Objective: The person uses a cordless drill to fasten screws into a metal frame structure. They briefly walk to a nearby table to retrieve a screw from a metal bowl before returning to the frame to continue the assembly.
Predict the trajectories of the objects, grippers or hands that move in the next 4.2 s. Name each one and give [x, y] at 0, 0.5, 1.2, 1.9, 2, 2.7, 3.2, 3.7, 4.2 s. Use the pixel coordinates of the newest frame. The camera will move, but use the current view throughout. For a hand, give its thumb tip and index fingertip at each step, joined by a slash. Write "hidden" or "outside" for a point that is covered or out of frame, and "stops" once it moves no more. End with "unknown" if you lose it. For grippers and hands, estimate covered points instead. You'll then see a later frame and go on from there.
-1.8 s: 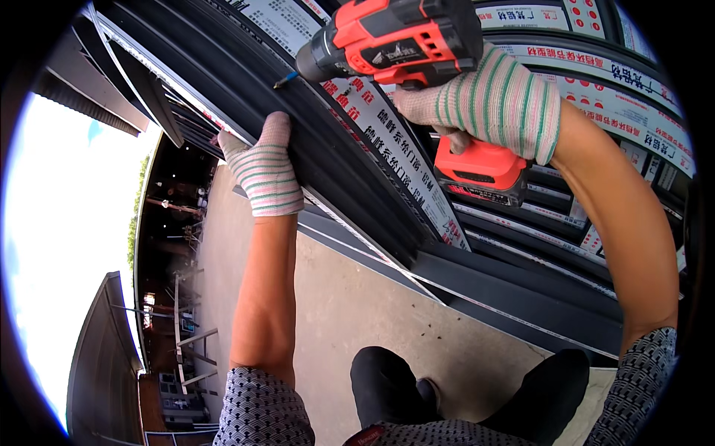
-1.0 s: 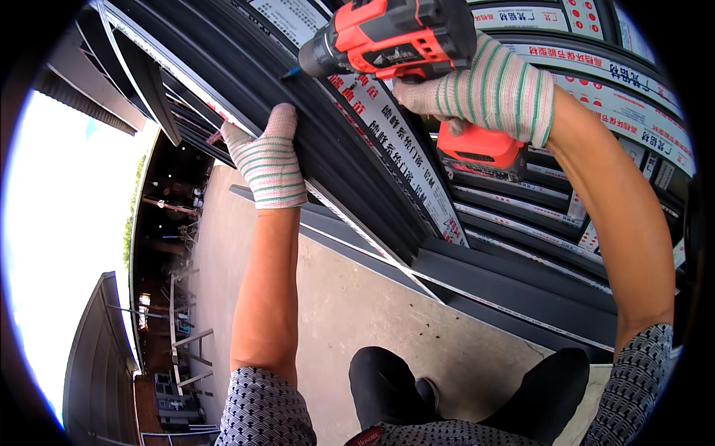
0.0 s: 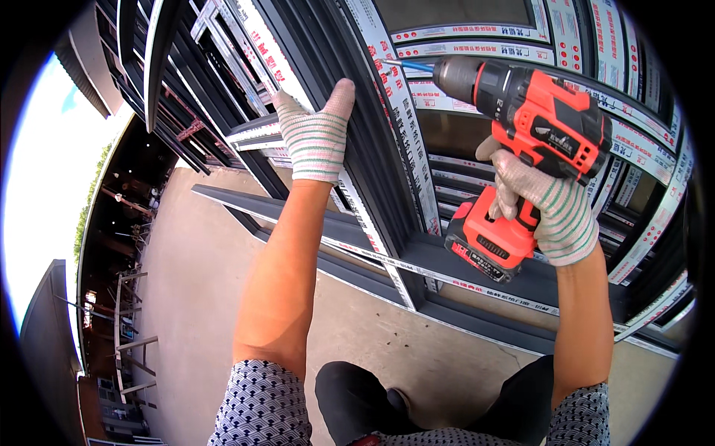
red and black cordless drill: [538, 125] [515, 296] [510, 306] [512, 307] [512, 306] [499, 315] [498, 316] [496, 315] [500, 309]
small dark screw: [404, 345] [404, 345] [403, 346] [401, 346] [401, 347] [393, 320] [380, 273] [384, 276] [386, 286]
left hand: [349, 87]/[306, 80] [352, 97]/[326, 99] [369, 293]/[368, 297] [406, 342]/[402, 351] [405, 343]/[402, 350] [380, 282]/[392, 282] [373, 271]/[399, 286] [375, 269]/[399, 285] [379, 274]/[392, 290]
right hand: [500, 161]/[488, 155] [471, 315]/[468, 300] [472, 322]/[477, 304] [470, 325]/[480, 307] [473, 324]/[482, 306] [468, 333]/[471, 318] [465, 343]/[465, 327] [467, 343]/[468, 326] [472, 339]/[470, 323]

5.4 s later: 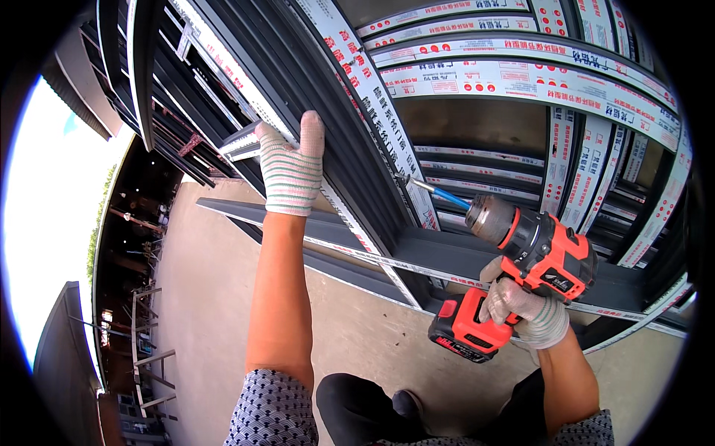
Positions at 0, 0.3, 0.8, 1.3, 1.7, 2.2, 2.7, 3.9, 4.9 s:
red and black cordless drill: [547, 259] [534, 229] [483, 163] [435, 134] [428, 129] [426, 85] [429, 81] [423, 77] [535, 190]
small dark screw: [406, 178] [380, 143] [312, 97] [289, 99] [291, 101] [289, 100] [289, 101] hidden hidden
left hand: [315, 113]/[295, 119] [301, 118]/[289, 115] [307, 120]/[294, 119] [295, 121]/[294, 119] [296, 120]/[291, 119] [307, 119]/[296, 123] [307, 118]/[296, 120] [309, 115]/[299, 119] [330, 116]/[305, 125]
right hand: [502, 289]/[486, 273] [487, 261]/[473, 248] [437, 205]/[431, 186] [401, 178]/[393, 176] [398, 174]/[391, 172] [407, 149]/[411, 142] [411, 138]/[425, 145] [404, 139]/[414, 137] [485, 241]/[481, 226]

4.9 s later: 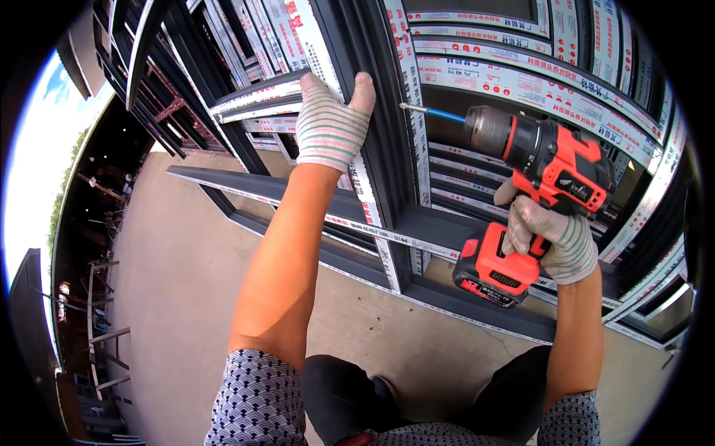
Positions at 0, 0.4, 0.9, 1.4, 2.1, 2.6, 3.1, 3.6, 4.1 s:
red and black cordless drill: [559, 169] [545, 229] [552, 202] [550, 239] [540, 251] [535, 248] [516, 265] [509, 272] [508, 270]
small dark screw: [438, 290] [438, 290] [438, 290] [438, 290] [410, 310] [407, 299] [402, 279] [391, 234] [393, 233]
left hand: [364, 81]/[331, 86] [372, 81]/[331, 93] [366, 83]/[324, 93] [357, 163]/[344, 158] [414, 313]/[406, 312] [401, 305]/[401, 306] [375, 250]/[380, 244] [376, 235]/[384, 229] [381, 231]/[387, 232]
right hand: [521, 204]/[505, 198] [508, 259]/[499, 246] [514, 227]/[500, 217] [506, 262]/[495, 249] [516, 267]/[509, 250] [506, 271]/[501, 256] [483, 292]/[476, 276] [480, 299]/[473, 285] [481, 298]/[476, 284]

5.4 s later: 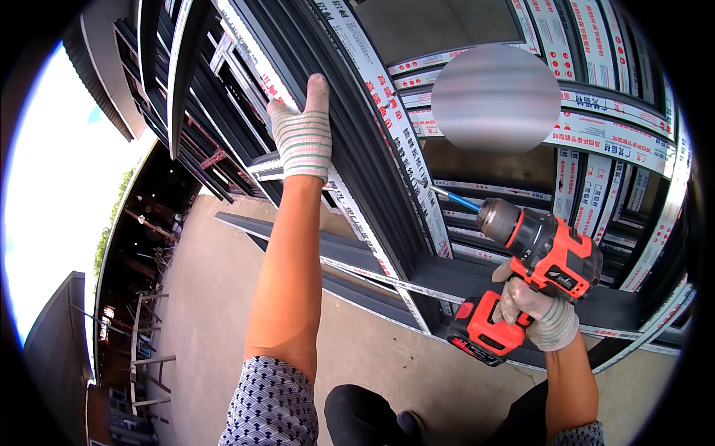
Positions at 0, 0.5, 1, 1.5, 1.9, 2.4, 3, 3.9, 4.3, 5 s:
red and black cordless drill: [553, 259] [525, 140] [426, 56] [417, 48] [415, 34] [412, 31] [405, 30] stops
small dark screw: [429, 186] [340, 71] [272, 38] [282, 42] [280, 54] [280, 54] hidden hidden hidden hidden
left hand: [321, 77]/[290, 90] [307, 77]/[296, 95] [306, 82]/[297, 102] [307, 82]/[296, 97] [306, 81]/[298, 101] [303, 79]/[296, 101] [303, 79]/[297, 100] [303, 78]/[297, 103] [305, 76]/[299, 100] [312, 79]/[296, 96]
right hand: [511, 285]/[499, 278] [477, 171]/[463, 167] [403, 100]/[400, 108] [393, 103]/[406, 104] [396, 90]/[417, 103] [398, 87]/[410, 97] [399, 87]/[407, 90] stops

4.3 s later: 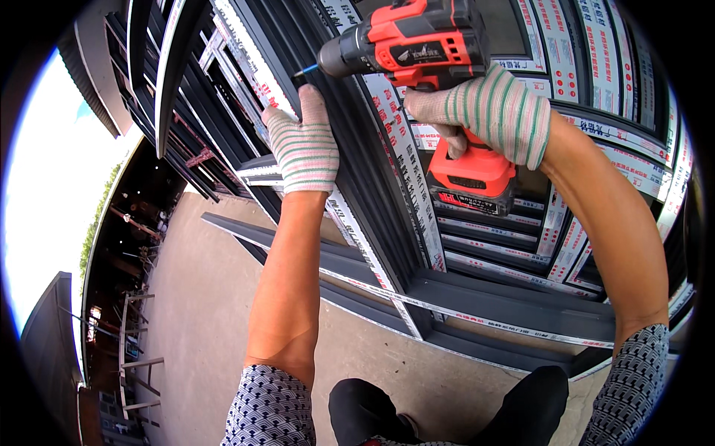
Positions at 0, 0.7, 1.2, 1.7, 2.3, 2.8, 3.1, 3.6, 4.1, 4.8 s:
red and black cordless drill: [421, 49] [426, 50] [541, 201] [501, 334] [499, 343] [501, 343] [496, 347] [508, 359] stops
few small dark screws: [402, 363] [402, 363] [402, 363] [402, 363] [402, 363] [402, 363] [402, 363] [402, 363] [395, 360] [384, 352]
left hand: [309, 85]/[299, 109] [316, 88]/[296, 105] [335, 107]/[311, 119] [397, 245]/[373, 230] [405, 265]/[383, 264] [372, 266]/[374, 269] [358, 310]/[364, 313] [399, 367]/[395, 368] [402, 359]/[398, 362] [389, 351]/[387, 356]
right hand: [414, 111]/[420, 114] [412, 106]/[419, 108] [488, 233]/[477, 219] [467, 355]/[464, 346] [471, 359]/[470, 349] [470, 360]/[473, 345] [465, 364]/[469, 350] [470, 371]/[475, 361] [482, 371]/[474, 366] [483, 369]/[477, 364]

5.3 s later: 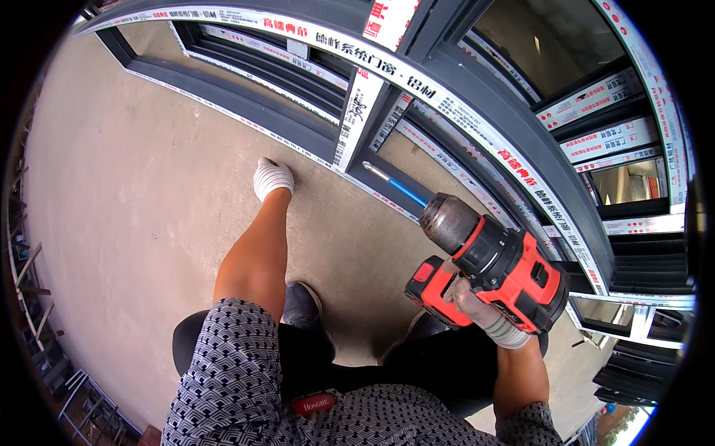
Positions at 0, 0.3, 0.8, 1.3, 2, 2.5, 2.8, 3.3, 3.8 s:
red and black cordless drill: [508, 273] [500, 281] [459, 303] [463, 309] [472, 416] outside [92, 430] [28, 145] hidden
left hand: [277, 164]/[271, 166] [271, 168]/[267, 171] [285, 170]/[281, 171] [315, 220]/[319, 219] outside unknown
right hand: [455, 293]/[460, 267] [453, 304]/[460, 273] [448, 334]/[441, 285] [437, 340]/[440, 312] [425, 441]/[435, 430] outside/[284, 349] [39, 271]/[48, 217] [30, 166]/[33, 157] unknown

